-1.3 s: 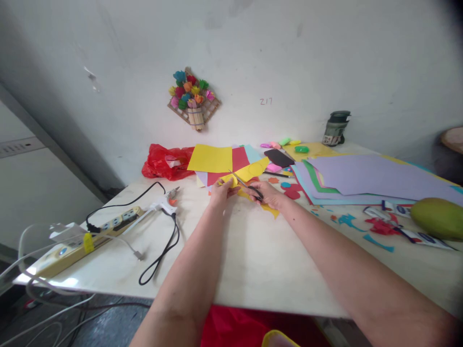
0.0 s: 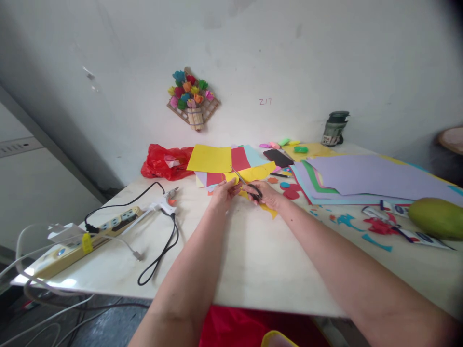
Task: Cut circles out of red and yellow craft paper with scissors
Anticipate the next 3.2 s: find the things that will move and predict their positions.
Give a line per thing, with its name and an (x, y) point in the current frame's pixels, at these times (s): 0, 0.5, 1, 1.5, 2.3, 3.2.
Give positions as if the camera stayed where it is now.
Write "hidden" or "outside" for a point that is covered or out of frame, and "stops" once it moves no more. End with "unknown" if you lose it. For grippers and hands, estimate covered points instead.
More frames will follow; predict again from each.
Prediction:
yellow paper piece: (240, 176) (240, 175) (240, 176) (240, 177) (238, 178) (229, 179)

